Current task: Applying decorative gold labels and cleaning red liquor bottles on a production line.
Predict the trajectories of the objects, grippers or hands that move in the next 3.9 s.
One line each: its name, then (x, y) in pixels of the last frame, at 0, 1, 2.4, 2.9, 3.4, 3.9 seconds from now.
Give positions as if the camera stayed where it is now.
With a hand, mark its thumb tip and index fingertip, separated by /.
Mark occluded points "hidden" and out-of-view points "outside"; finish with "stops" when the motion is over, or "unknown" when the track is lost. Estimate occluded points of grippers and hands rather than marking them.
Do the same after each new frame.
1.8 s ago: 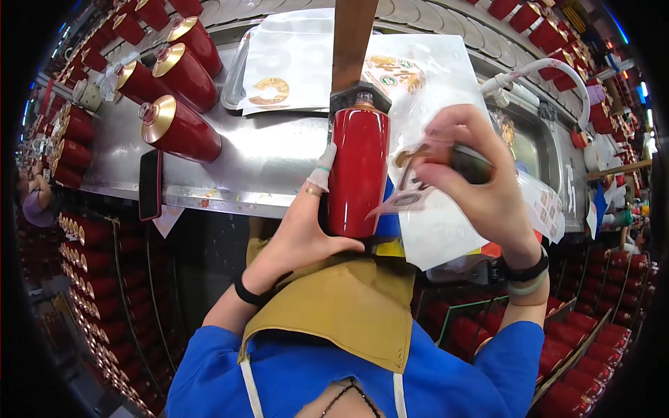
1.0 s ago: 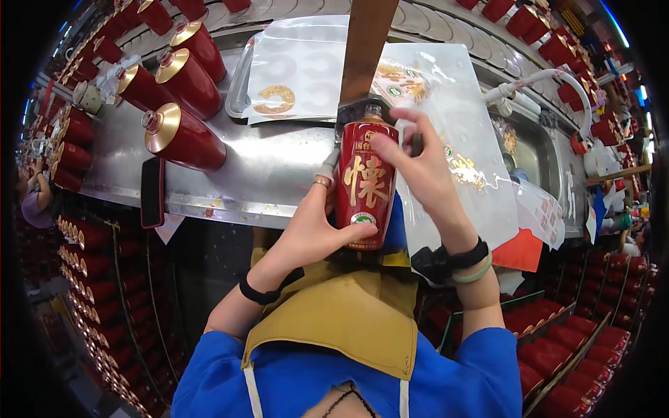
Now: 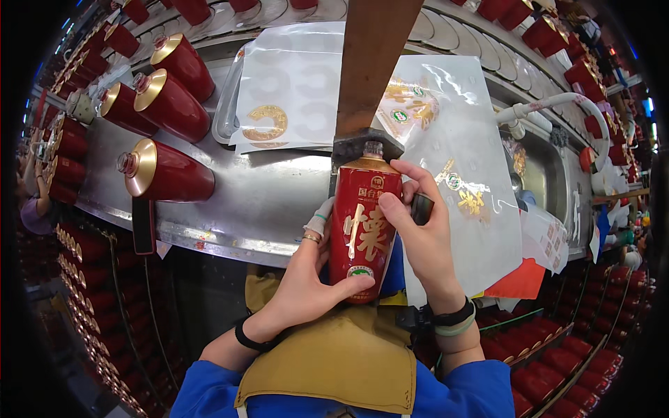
gold character decal label: (368, 232) (369, 231) (367, 218) (370, 222) (368, 221) hidden
dark green squeegee card: (421, 208) (420, 208) (423, 192) (411, 274) (375, 318) (374, 318)
right hand: (378, 199)/(391, 167) (375, 201)/(390, 167) (376, 189)/(390, 154) (418, 264)/(421, 244) (376, 304)/(376, 288) (376, 305)/(376, 290)

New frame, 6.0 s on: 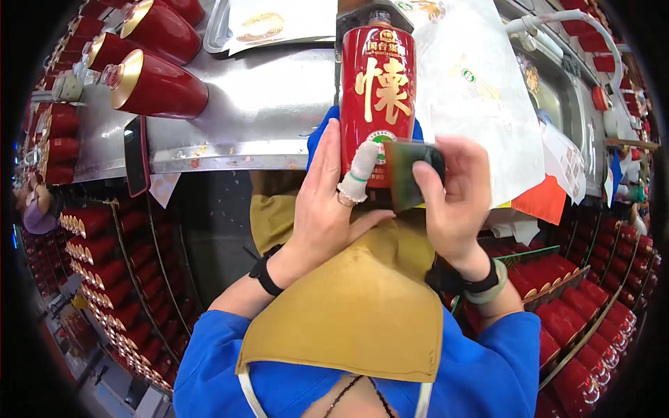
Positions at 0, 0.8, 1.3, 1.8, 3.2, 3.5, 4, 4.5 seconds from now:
gold character decal label: (384, 93) (383, 99) (379, 99) (371, 103) (388, 104) (382, 104) (384, 100) (395, 93)
dark green squeegee card: (413, 175) (443, 23) (449, 88) (419, 86) (422, 9) (411, 6) (389, 1) (371, 169)
left hand: (381, 210)/(360, 136) (395, 186)/(330, 90) (394, 196)/(359, 79) (386, 185)/(367, 85) (379, 178)/(338, 96) (372, 181)/(336, 102) (376, 177)/(330, 88) (370, 165)/(342, 99)
right hand: (427, 160)/(438, 139) (442, 26)/outside (452, 80)/(459, 67) (396, 94)/(404, 72) (433, 18)/(420, 6) (368, 114)/(354, 94) (404, 11)/outside (396, 167)/(375, 166)

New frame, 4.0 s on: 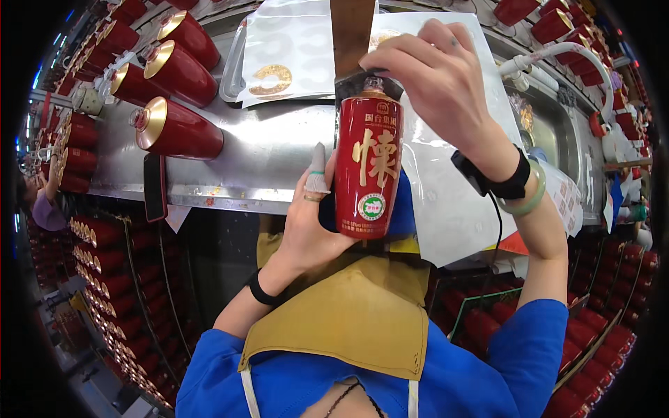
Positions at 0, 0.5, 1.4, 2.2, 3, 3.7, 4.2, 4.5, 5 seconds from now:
gold character decal label: (375, 159) (384, 153) (376, 148) (369, 150) (366, 151) (379, 192) (360, 156) (368, 163) (371, 159)
dark green squeegee card: (376, 72) (357, 224) (346, 265) (422, 188) (429, 183) (343, 172) (376, 110) (364, 119) (366, 148)
left hand: (368, 226)/(328, 149) (362, 215)/(338, 160) (358, 221)/(330, 158) (361, 215)/(327, 149) (381, 232)/(328, 191) (353, 225)/(311, 182) (348, 219)/(322, 169) (348, 224)/(327, 185) (357, 220)/(324, 169)
right hand: (390, 80)/(379, 67) (380, 222)/(360, 222) (370, 260)/(362, 258) (427, 185)/(440, 166) (435, 183)/(444, 165) (366, 172)/(362, 166) (401, 140)/(386, 136) (380, 129)/(373, 112) (389, 164)/(367, 162)

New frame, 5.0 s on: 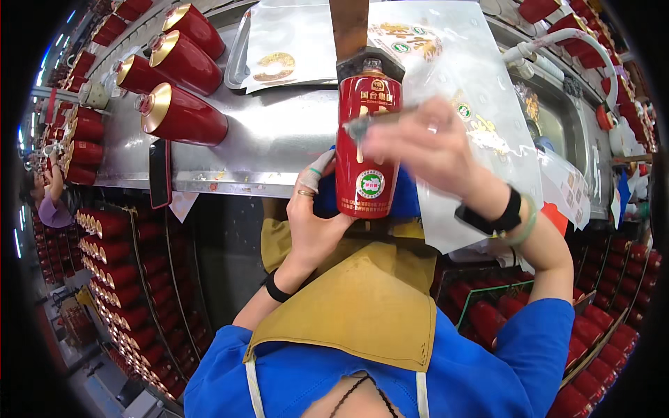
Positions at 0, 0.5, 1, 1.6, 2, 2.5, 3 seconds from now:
red liquor bottle: (368, 144) (368, 143) (369, 141) (363, 141) (358, 143) (353, 146) (351, 148)
gold character decal label: (374, 141) (389, 136) (364, 130) (368, 131) hidden hidden hidden
dark green squeegee card: (366, 125) (366, 222) (366, 254) (409, 13) hidden hidden hidden
left hand: (360, 203)/(326, 151) (359, 202)/(331, 161) (351, 204)/(336, 161) (341, 204)/(328, 166) (359, 203)/(331, 146) (346, 202)/(324, 148) (346, 204)/(321, 150)
right hand: (390, 142)/(367, 139) (397, 223)/(377, 223) (392, 241)/(376, 242) (420, 33)/(424, 20) (518, 118)/(533, 128) (569, 176)/(571, 171) (569, 175)/(569, 174)

